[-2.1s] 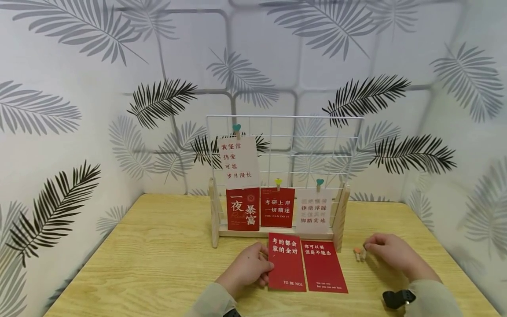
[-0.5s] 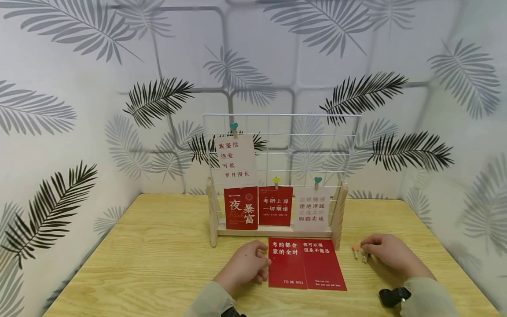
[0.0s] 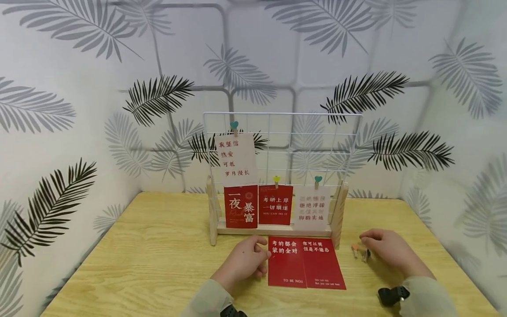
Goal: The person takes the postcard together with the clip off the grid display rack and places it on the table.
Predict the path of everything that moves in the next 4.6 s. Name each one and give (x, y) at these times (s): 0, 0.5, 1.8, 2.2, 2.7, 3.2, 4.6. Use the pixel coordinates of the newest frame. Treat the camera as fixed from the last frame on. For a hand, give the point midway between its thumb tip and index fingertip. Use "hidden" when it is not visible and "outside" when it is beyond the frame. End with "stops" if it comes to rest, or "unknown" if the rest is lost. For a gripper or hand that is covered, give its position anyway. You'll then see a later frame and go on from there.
left hand: (269, 241) (267, 234) (255, 213) (251, 209) (247, 204) (239, 197) (224, 170)
right hand: (353, 232) (349, 222) (331, 209) (323, 206) (315, 201) (308, 194) (271, 151)

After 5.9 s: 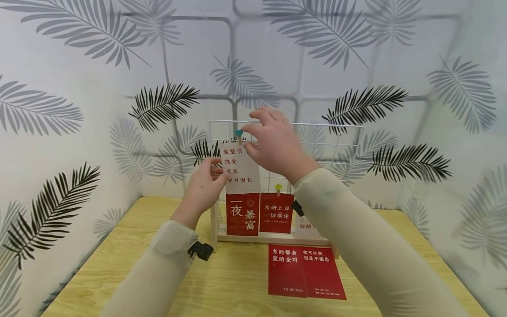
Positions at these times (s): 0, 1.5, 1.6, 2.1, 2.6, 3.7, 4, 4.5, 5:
white postcard with red text 我坚信热爱可抵岁月漫长: (240, 167) (237, 169) (237, 169) (236, 170) (236, 170) (237, 175) (237, 179) (237, 186) (240, 196)
wooden clip with teal heart: (238, 136) (240, 134) (239, 134) (237, 135) (237, 137) (247, 138) (252, 143) (261, 150) (271, 159)
left hand: (229, 164) (227, 161) (226, 161) (225, 162) (225, 162) (227, 168) (227, 171) (227, 177) (229, 187)
right hand: (246, 137) (242, 133) (242, 133) (242, 134) (242, 137) (251, 136) (256, 141) (263, 148) (271, 156)

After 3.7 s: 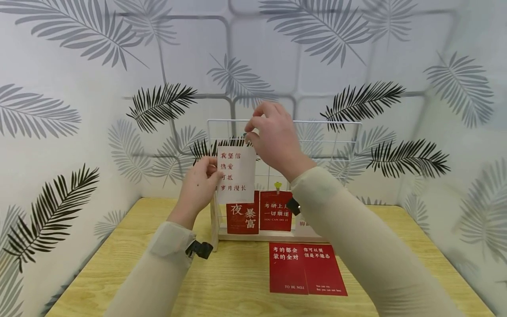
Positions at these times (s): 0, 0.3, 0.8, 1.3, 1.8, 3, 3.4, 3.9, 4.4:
white postcard with red text 我坚信热爱可抵岁月漫长: (236, 174) (236, 178) (237, 185) (239, 195) (240, 207) (242, 235) (242, 239) (245, 247) (247, 255)
wooden clip with teal heart: (246, 137) (250, 142) (259, 149) (269, 158) (281, 166) (329, 202) (346, 213) (364, 230) (375, 242)
left hand: (226, 167) (226, 170) (226, 176) (228, 186) (230, 196) (233, 222) (233, 225) (236, 232) (238, 238)
right hand: (249, 135) (254, 139) (261, 146) (269, 154) (280, 162) (326, 197) (341, 207) (356, 220) (366, 231)

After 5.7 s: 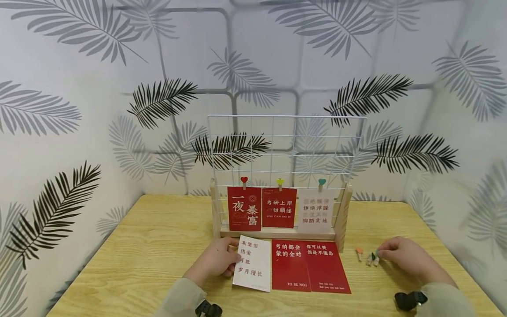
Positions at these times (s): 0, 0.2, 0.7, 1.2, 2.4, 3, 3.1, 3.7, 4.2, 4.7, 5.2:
left hand: (244, 243) (244, 244) (245, 245) (244, 243) (249, 234) (256, 233) (257, 232) (269, 224) (278, 222) (289, 217) (296, 214)
right hand: (368, 244) (367, 245) (367, 246) (364, 238) (357, 217) (354, 210) (353, 209) (344, 200) (333, 190) (322, 183) (319, 182)

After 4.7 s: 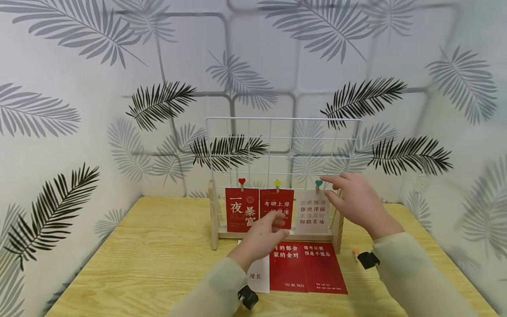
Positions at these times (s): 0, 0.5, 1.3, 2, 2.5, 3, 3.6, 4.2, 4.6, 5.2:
white postcard with red and grey text 拒绝浮躁脚踏实地: (312, 212) (312, 212) (312, 212) (314, 215) (315, 215) (313, 215) (312, 216) (311, 216) (302, 218) (283, 222)
wooden clip with teal heart: (318, 185) (318, 185) (318, 184) (318, 183) (318, 184) (318, 184) (319, 186) (319, 187) (324, 189) (336, 195)
left hand: (286, 218) (293, 214) (296, 213) (300, 214) (298, 213) (296, 212) (296, 212) (294, 213) (285, 215) (267, 218)
right hand: (319, 184) (316, 183) (314, 182) (312, 180) (313, 180) (313, 181) (314, 183) (317, 182) (321, 184) (331, 191)

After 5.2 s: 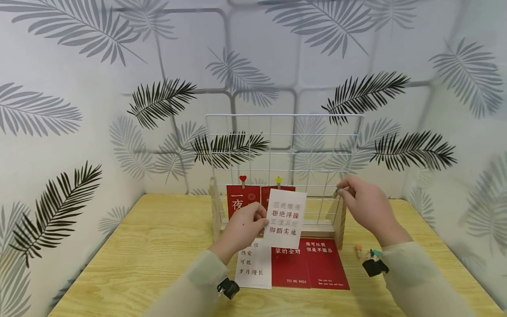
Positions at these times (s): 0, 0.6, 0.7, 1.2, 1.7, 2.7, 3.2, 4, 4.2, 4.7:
white postcard with red and grey text 拒绝浮躁脚踏实地: (284, 218) (256, 221) (250, 221) (226, 235) (215, 251) (212, 272) stops
wooden clip with teal heart: (337, 191) (347, 203) (348, 206) (357, 218) (368, 229) (384, 252) (385, 256) stops
left hand: (268, 215) (242, 218) (237, 219) (214, 230) (206, 243) (204, 258) (205, 259) (206, 259) (206, 256) (210, 247)
right hand: (333, 188) (342, 199) (344, 201) (352, 211) (360, 222) (375, 242) (374, 245) (372, 245) (371, 244) (367, 234)

